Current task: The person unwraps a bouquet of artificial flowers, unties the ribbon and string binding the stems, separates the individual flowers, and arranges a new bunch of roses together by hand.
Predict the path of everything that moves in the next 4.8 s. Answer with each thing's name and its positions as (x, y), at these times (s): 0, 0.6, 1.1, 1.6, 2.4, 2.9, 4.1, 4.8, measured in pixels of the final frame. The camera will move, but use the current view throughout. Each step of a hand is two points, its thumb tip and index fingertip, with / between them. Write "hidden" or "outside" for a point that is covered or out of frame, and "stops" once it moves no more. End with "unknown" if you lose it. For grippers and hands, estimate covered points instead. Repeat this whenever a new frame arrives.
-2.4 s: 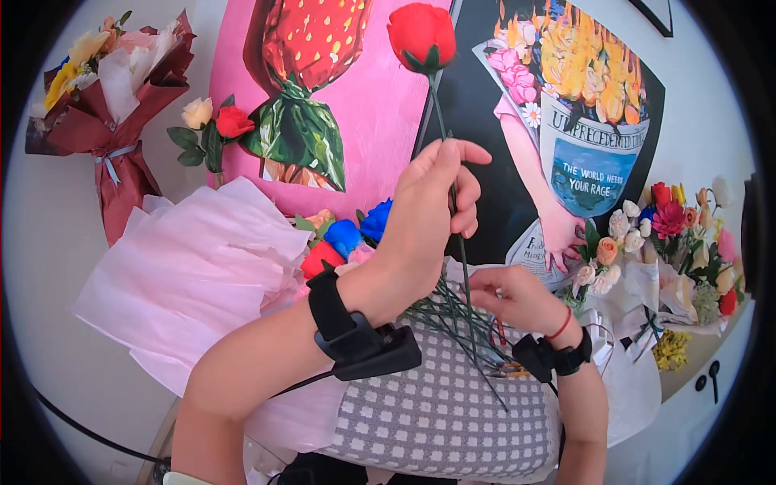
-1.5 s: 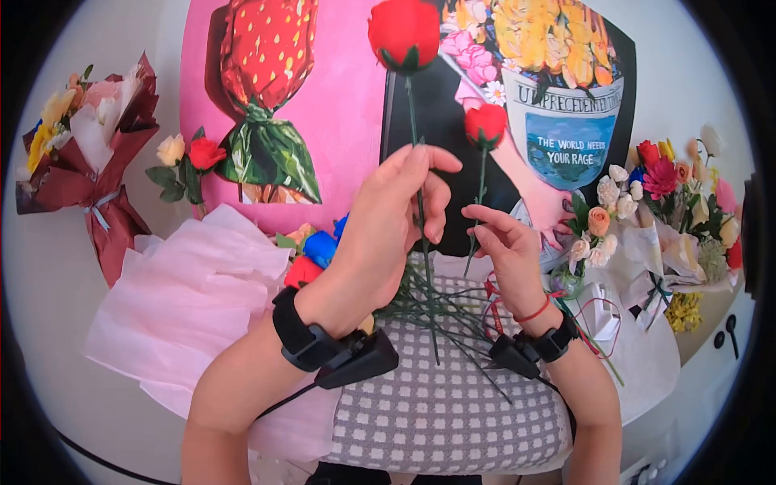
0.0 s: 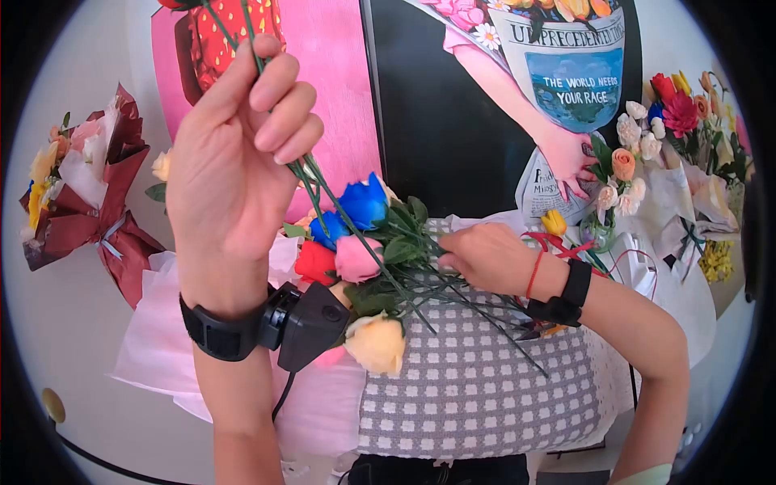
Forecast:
bunch of red roses: (249, 36) (257, 44) (288, 42) (271, 41) (260, 47) (245, 39) hidden (264, 35)
red rose with leaves: hidden (372, 237) (372, 237) (372, 237) (372, 237) (372, 237) (369, 187) (366, 191)
cream rose: (376, 343) (376, 343) (433, 291) (522, 369) (531, 68) (401, 153) stops
pink rose with leaves: (330, 354) (330, 354) (330, 354) (330, 354) (330, 354) (330, 354) (350, 262) (402, 403)
blue rose: (365, 201) (365, 201) (417, 119) (397, 185) stops
left hand: (246, 49)/(275, 39) (251, 54)/(283, 45) (293, 56)/(325, 69) (272, 51)/(308, 54) (271, 55)/(300, 60) (257, 51)/(286, 51) unknown
right hand: (446, 262)/(456, 251) (445, 279)/(446, 265) (481, 212)/(484, 211) (517, 265)/(494, 255) (539, 159)/(544, 163) (435, 248)/(441, 242) (439, 230)/(434, 226) (429, 259)/(434, 255)

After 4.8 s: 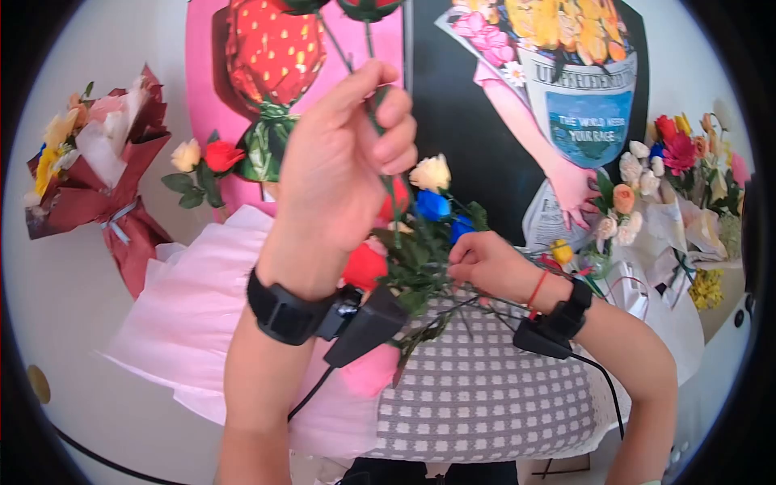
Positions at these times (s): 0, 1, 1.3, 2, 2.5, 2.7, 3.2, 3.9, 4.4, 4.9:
bunch of red roses: (358, 48) (377, 57) (381, 57) (389, 56) (399, 60) (419, 65) (458, 89) (526, 145) (498, 130) (487, 135)
red rose with leaves: (398, 206) (486, 115) (473, 109) (514, 111) (548, 117) (566, 105) (626, 87) (636, 76) (641, 110) (728, 153)
left hand: (365, 67)/(396, 73) (398, 96)/(417, 112) unknown
right hand: (449, 274)/(453, 270) (484, 188)/(489, 201) (490, 193)/(501, 206) (513, 194)/(525, 203) (545, 196)/(556, 206) (553, 183)/(560, 192) (587, 156)/(590, 170) (584, 156)/(588, 175) (581, 165)/(591, 162) (664, 134)/(657, 132)

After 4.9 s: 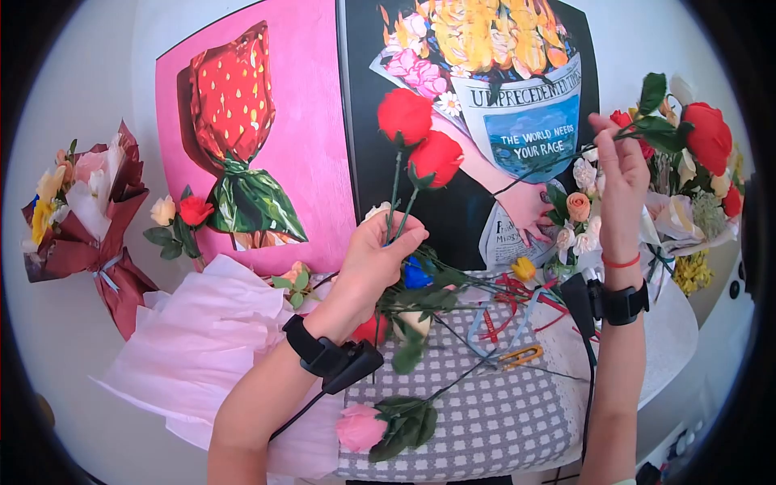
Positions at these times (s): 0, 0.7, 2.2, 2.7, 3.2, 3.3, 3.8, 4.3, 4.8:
bunch of red roses: (407, 176) (364, 140) (376, 168) (374, 165) (421, 156) (424, 158) (438, 161) (429, 160) (347, 161)
red rose with leaves: (673, 133) (453, 112) (411, 133) (399, 125) (476, 124) (492, 125) (505, 127) (500, 130) (603, 115)
left hand: (422, 231)/(418, 231) (388, 189)/(399, 222) (414, 197)/(436, 216) (416, 191)/(436, 216) (420, 194)/(447, 200) (414, 196)/(444, 199) (435, 224)/(450, 226) (438, 220)/(448, 214) (396, 188)/(409, 195)
right hand: (597, 134)/(592, 134) (449, 238)/(462, 254) (421, 270)/(435, 271) (420, 266)/(432, 263) (432, 247)/(433, 256) (436, 245)/(434, 251) (449, 232)/(439, 234) (449, 230)/(443, 245) (528, 182)/(511, 199)

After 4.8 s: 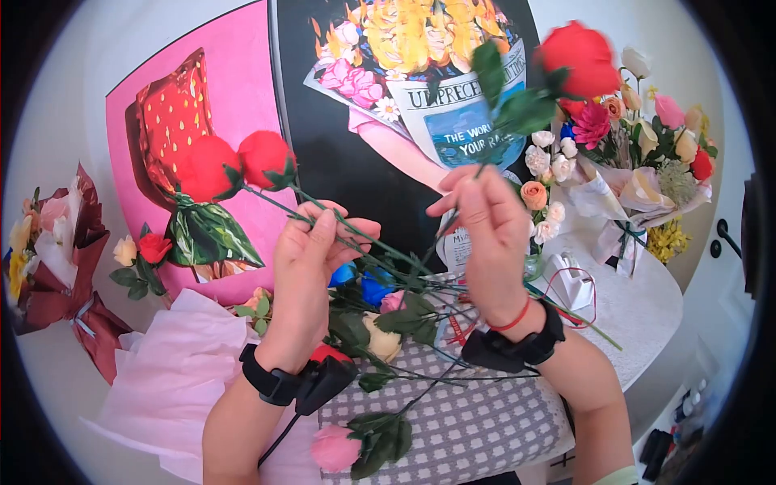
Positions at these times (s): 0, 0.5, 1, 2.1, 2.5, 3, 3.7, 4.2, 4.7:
bunch of red roses: (273, 188) (279, 183) (309, 173) (286, 186) (301, 157) (427, 156) (405, 77) (372, 88) (353, 101)
red rose with leaves: (540, 97) (315, 163) (317, 160) (283, 150) (301, 115) hidden hidden hidden hidden
left hand: (325, 209)/(341, 213) (317, 207)/(332, 208) (345, 217)/(365, 212) (336, 219)/(360, 226) (339, 215)/(358, 203) (393, 311)/(388, 309) (398, 322)/(387, 311) (365, 384)/(374, 361) (354, 368)/(363, 332)
right hand: (461, 182)/(446, 203) (386, 268)/(392, 265) (380, 271)/(388, 276) (369, 281)/(378, 252) (378, 264)/(373, 274) (427, 202)/(416, 223) (433, 190)/(419, 207) (422, 202)/(412, 215) (409, 213)/(402, 235)

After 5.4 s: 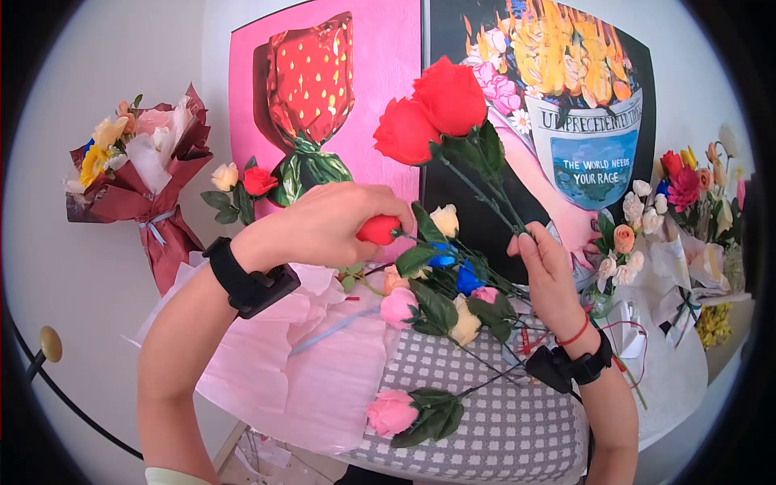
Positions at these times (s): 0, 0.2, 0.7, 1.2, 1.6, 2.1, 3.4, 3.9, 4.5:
bunch of red roses: (458, 145) (460, 159) (496, 128) (508, 123) (497, 132) (472, 153) (446, 161) (425, 143) (305, 103)
red rose with leaves: (394, 233) (387, 204) (447, 103) (461, 90) (452, 105) (431, 136) (395, 145) hidden hidden
pink rose with leaves: (407, 413) (407, 413) (436, 413) (421, 295) hidden hidden hidden (413, 313) (413, 313)
left hand: (371, 251)/(401, 226) (368, 220)/(398, 197) (424, 416)/(425, 389) (417, 280)/(431, 272) (441, 308)/(456, 287) (444, 284)/(460, 272) (472, 231)/(490, 227) (477, 220)/(493, 212) (375, 134)/(392, 160)
right hand: (520, 238)/(517, 252) (516, 241)/(513, 258) (546, 217)/(531, 229) (559, 210)/(543, 221) (549, 214)/(535, 225) (531, 225)/(520, 237) (492, 247)/(475, 244) (467, 252)/(475, 222) (493, 246)/(501, 212)

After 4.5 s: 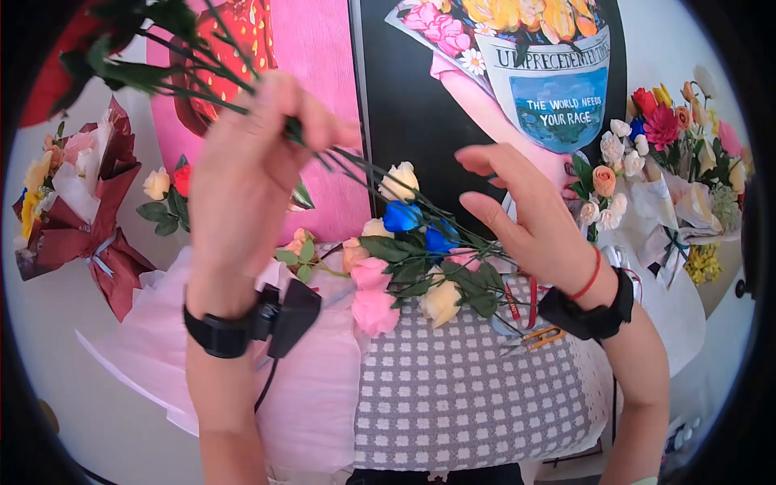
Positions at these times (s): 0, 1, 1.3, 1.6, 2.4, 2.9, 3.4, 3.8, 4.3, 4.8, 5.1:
bunch of red roses: (170, 67) (210, 83) (220, 19) (236, 46) (213, 51) (184, 68) (24, 199) (99, 96) (222, 85) (229, 84) (270, 86)
pink rose with leaves: (378, 309) (411, 165) (413, 195) (391, 255) (332, 236) stops
peach rose sprig: (299, 251) (299, 251) (299, 251) (299, 251) (299, 251) (292, 245) (307, 156) (335, 25) outside outside outside
left hand: (273, 82)/(305, 114) (228, 88)/(243, 106) (273, 90)/(275, 127) (287, 103)/(267, 141) (282, 95)/(273, 146) (255, 87)/(248, 130) (111, 96)/(131, 134) (186, 90)/(194, 126) (293, 109)/(301, 123) (291, 107)/(310, 125) (294, 122)/(304, 149)
right hand: (465, 209)/(469, 165) (504, 220)/(502, 228) (476, 262)/(486, 252) (467, 274)/(476, 259) (357, 300)/(352, 297) (327, 257)/(326, 253) (330, 192)/(331, 189) (353, 74)/(353, 70) (291, 8)/(273, 7) (293, 27)/(272, 42) (281, 56)/(263, 55)

